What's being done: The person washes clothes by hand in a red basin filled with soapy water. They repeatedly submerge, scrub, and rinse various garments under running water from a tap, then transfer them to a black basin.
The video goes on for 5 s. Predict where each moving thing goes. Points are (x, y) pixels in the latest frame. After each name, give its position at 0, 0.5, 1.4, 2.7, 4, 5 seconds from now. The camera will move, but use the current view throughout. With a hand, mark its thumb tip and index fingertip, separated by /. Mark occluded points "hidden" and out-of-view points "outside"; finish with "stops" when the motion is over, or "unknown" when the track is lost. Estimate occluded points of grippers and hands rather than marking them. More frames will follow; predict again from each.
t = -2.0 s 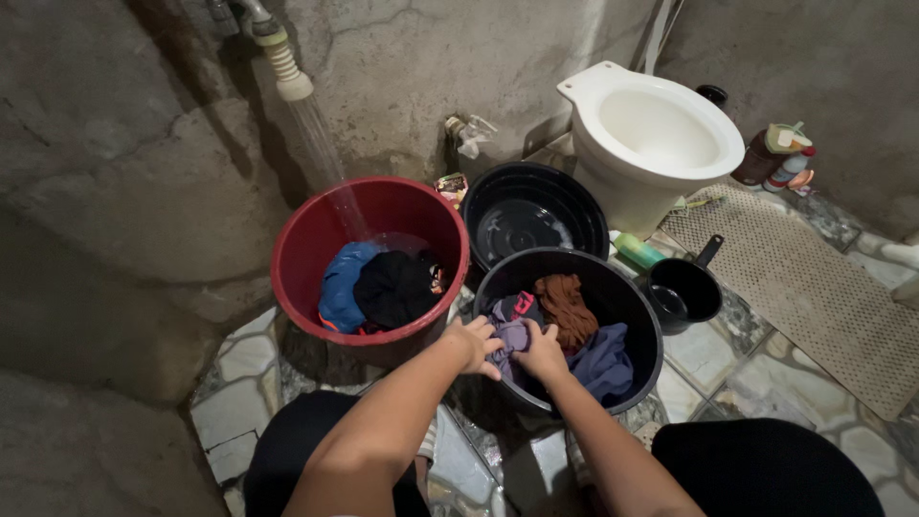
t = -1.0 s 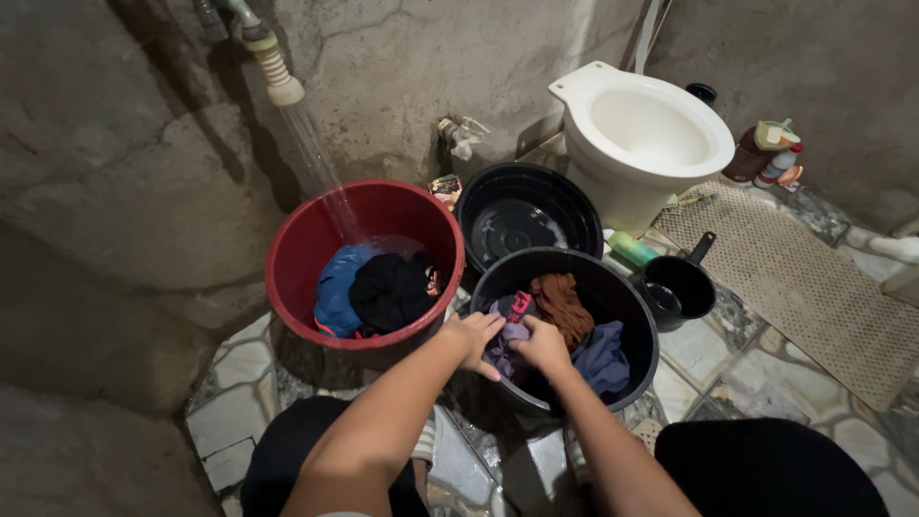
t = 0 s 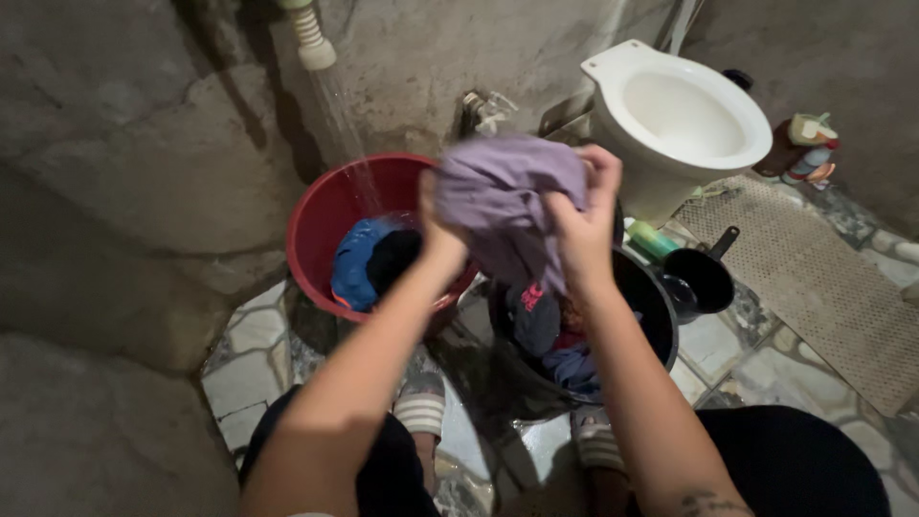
lavender garment: (510, 204) (398, 267) (416, 264) stops
black shirt with pink and white print: (533, 313) (533, 313) (533, 276) (396, 243) stops
rust brown garment: (572, 316) (572, 316) (572, 316) (567, 282) (429, 250) (435, 261)
navy blue garment: (574, 368) (574, 368) (574, 368) (574, 368) (584, 348) (477, 182)
left hand: (427, 180)/(457, 169) (438, 247)/(439, 231) (537, 303)/(505, 235) (521, 299)/(527, 292) (513, 262)/(498, 247) (417, 195)/(410, 172)
right hand: (552, 201)/(577, 162) (500, 255)/(501, 235) (545, 242)/(560, 246) (558, 317)/(583, 288) (579, 352)/(570, 333) (532, 268)/(533, 252)

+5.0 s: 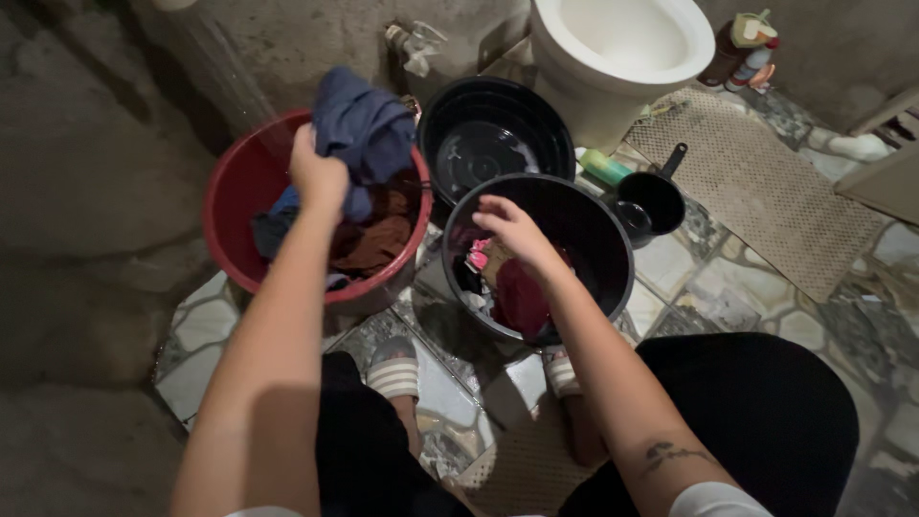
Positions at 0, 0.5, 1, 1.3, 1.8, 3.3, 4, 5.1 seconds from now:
navy blue garment: (362, 132) (339, 176) stops
maroon garment: (523, 294) (511, 290) (512, 289) (491, 228) (411, 128) (317, 164) stops
tan garment: (497, 260) (497, 260) (497, 260) (497, 260) (497, 260) (497, 265) (367, 175) (373, 224)
gray garment: hidden hidden hidden (504, 301) (504, 301) (504, 301) (504, 301) (509, 246)
left hand: (340, 153)/(327, 128) (432, 209)/(435, 195) (466, 242)/(467, 229) (493, 262)/(464, 176) (402, 157)/(385, 102) (473, 257)/(467, 213) (341, 167)/(323, 134) (492, 263)/(467, 190)
right hand: (480, 218)/(480, 200) (522, 292)/(535, 250) (522, 270)/(537, 259) (512, 214)/(512, 200) (483, 184)/(478, 147) (506, 234)/(507, 236) (465, 205)/(459, 188) (505, 231)/(506, 226)

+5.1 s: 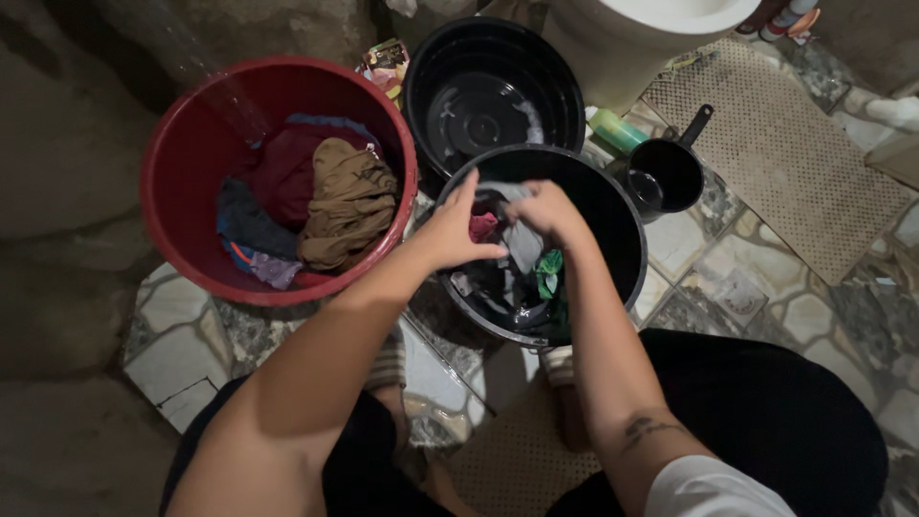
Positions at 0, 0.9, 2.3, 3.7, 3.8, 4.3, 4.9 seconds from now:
gray garment: (517, 230) (416, 110) (238, 211) stops
green and black garment: (546, 277) hidden (533, 286) (278, 95) (260, 123) (263, 164) (263, 164)
left hand: (499, 256)/(472, 169) (341, 102)/(324, 57) (479, 256)/(475, 253) (266, 85)/(244, 61) (249, 110)/(226, 69) (420, 185)/(410, 178) (462, 221)/(453, 208)
right hand: (514, 215)/(515, 208) (485, 96)/(524, 62) (540, 260)/(540, 225) (376, 117)/(391, 68) (352, 131)/(354, 94) (493, 175)/(501, 165) (468, 274)/(485, 218)

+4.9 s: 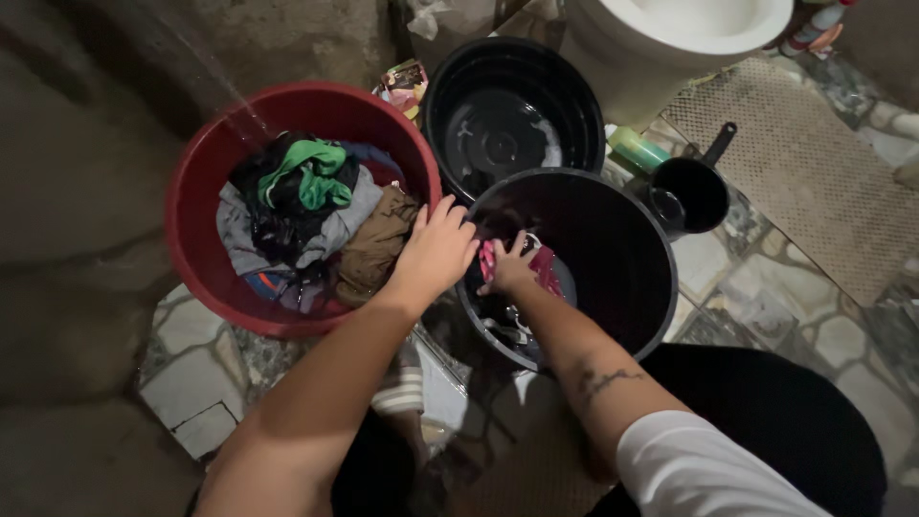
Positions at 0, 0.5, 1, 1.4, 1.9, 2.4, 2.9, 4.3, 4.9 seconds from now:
pink and black garment: (490, 261) (511, 233) (439, 148) (361, 231) (376, 235) (391, 238) (406, 242) stops
magenta garment: (543, 271) (543, 271) (543, 271) (543, 271) (543, 271) (543, 271) (505, 275) (336, 182) (364, 150)
left hand: (477, 246)/(468, 233) (484, 244)/(474, 223) (382, 150)/(386, 144) (347, 227)/(346, 211) (384, 270)/(390, 264) (424, 207)/(421, 210) (447, 204)/(423, 188) (362, 180)/(365, 167) (490, 261)/(485, 223)
right hand: (480, 295)/(498, 239) (500, 238)/(508, 229) (444, 151)/(459, 127) (379, 242)/(373, 212) (398, 259)/(402, 244) (516, 236)/(524, 225) (502, 294)/(503, 282) (462, 181)/(455, 176) (496, 334)/(492, 308)

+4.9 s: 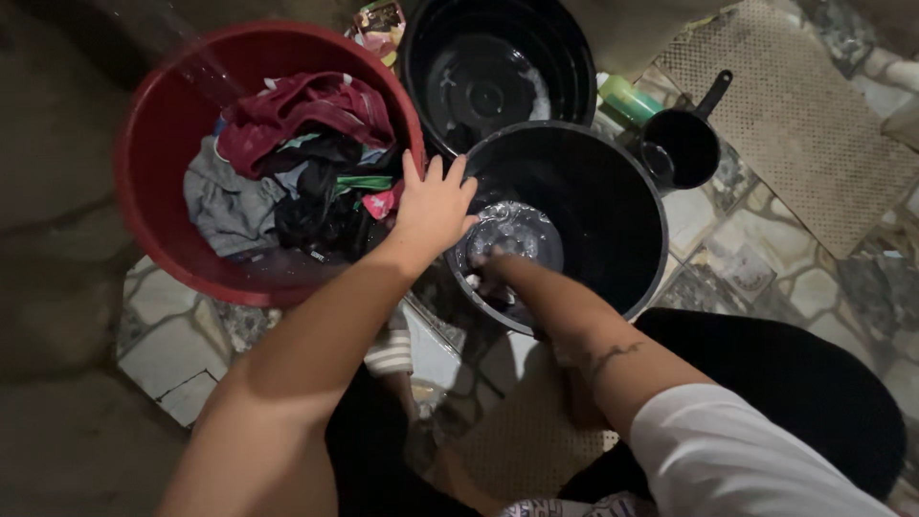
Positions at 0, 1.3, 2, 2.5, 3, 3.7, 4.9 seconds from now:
black and white garment: (485, 283) (299, 137) (289, 121) stops
black bucket: (556, 230) (556, 230) (551, 229) (567, 182) (604, 165) (642, 199) (657, 213)
left hand: (473, 222)/(466, 182) (264, 93)/(268, 115) (471, 195)/(453, 205) (744, 147)/(709, 156) (806, 177)/(790, 185) (678, 118)/(651, 139) (418, 171)/(403, 167)
right hand: (479, 298)/(474, 272) (341, 131)/(335, 97) (652, 241)/(657, 224) (617, 255)/(614, 234) (584, 244)/(586, 221) (674, 228)/(680, 202) (570, 94)/(563, 78)

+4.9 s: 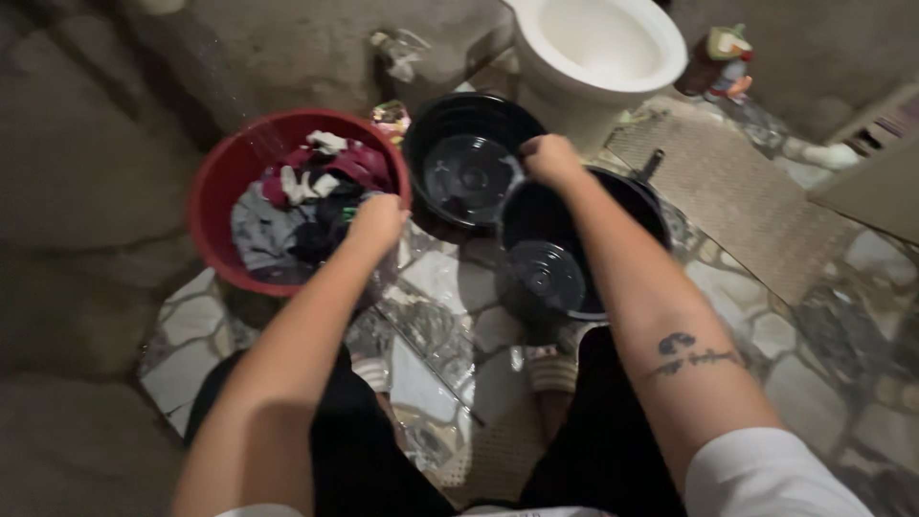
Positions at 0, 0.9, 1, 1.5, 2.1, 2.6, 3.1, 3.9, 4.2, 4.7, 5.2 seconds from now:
small black cloth item: hidden (445, 221) (452, 219) (450, 185) (354, 114) (268, 128) (252, 104) (268, 104) (284, 136) (262, 108) (254, 110)
left hand: (409, 215)/(397, 212) (411, 211)/(410, 180) (412, 211)/(413, 180) (415, 214)/(415, 178) (374, 144)/(330, 103) (267, 143)/(261, 149) (243, 108)/(245, 106) (238, 100)/(255, 106) (286, 116)/(297, 123) (260, 91)/(267, 94) (201, 89)/(242, 114)
right hand: (529, 160)/(524, 149) (438, 213)/(454, 225) (448, 213)/(457, 217) (460, 171)/(455, 164) (367, 93)/(353, 73) (276, 127)/(255, 95) (262, 98)/(253, 74) (261, 73)/(257, 63) (252, 95)/(259, 100) (269, 99)/(264, 111) (237, 82)/(250, 96)

